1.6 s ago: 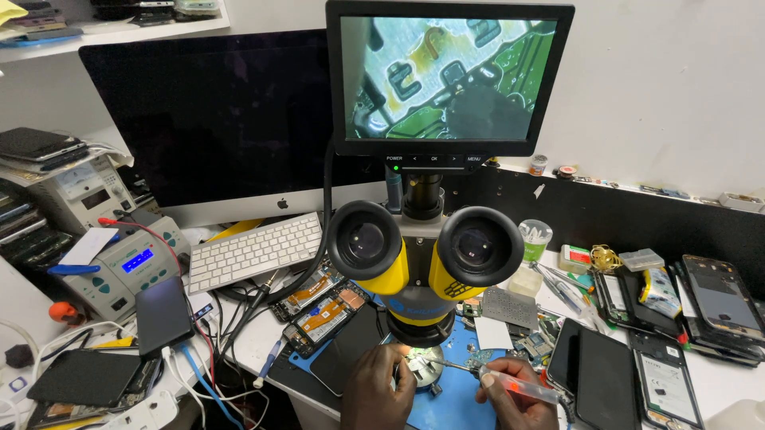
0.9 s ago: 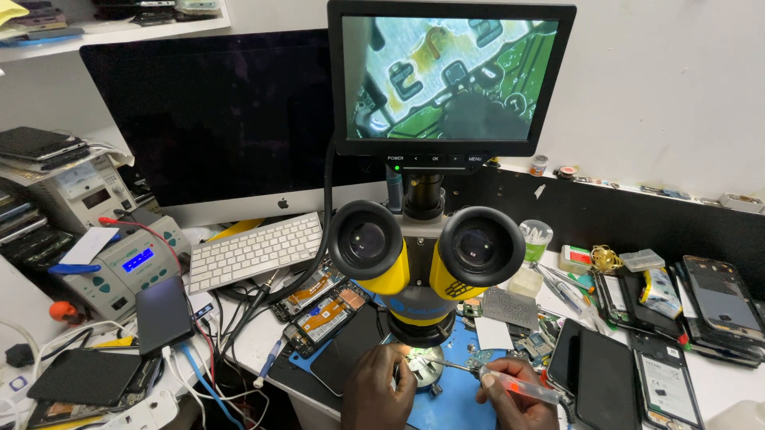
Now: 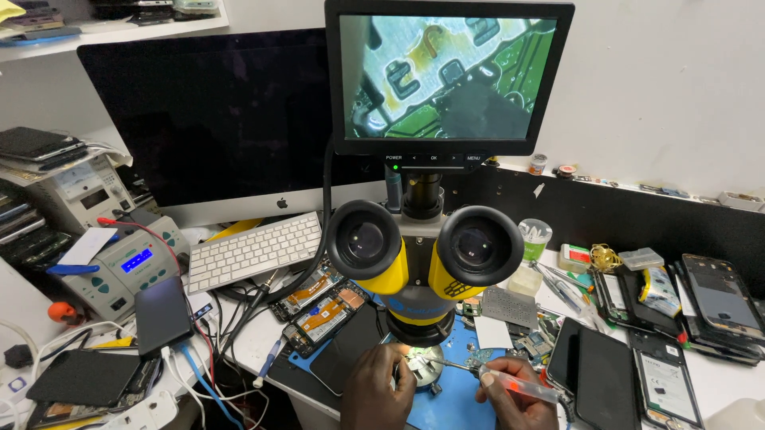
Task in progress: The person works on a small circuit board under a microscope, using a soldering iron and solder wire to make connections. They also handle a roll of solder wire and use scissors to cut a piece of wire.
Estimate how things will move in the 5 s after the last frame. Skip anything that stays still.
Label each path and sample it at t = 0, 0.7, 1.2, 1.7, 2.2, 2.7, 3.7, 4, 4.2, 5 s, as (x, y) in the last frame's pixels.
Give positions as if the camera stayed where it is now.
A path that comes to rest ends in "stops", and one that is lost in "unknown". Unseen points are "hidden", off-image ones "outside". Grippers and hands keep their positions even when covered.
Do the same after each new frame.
soldering iron with clear handle: (503, 380) (504, 380) (503, 380) (505, 387) (518, 371) (515, 386) (499, 392) stops

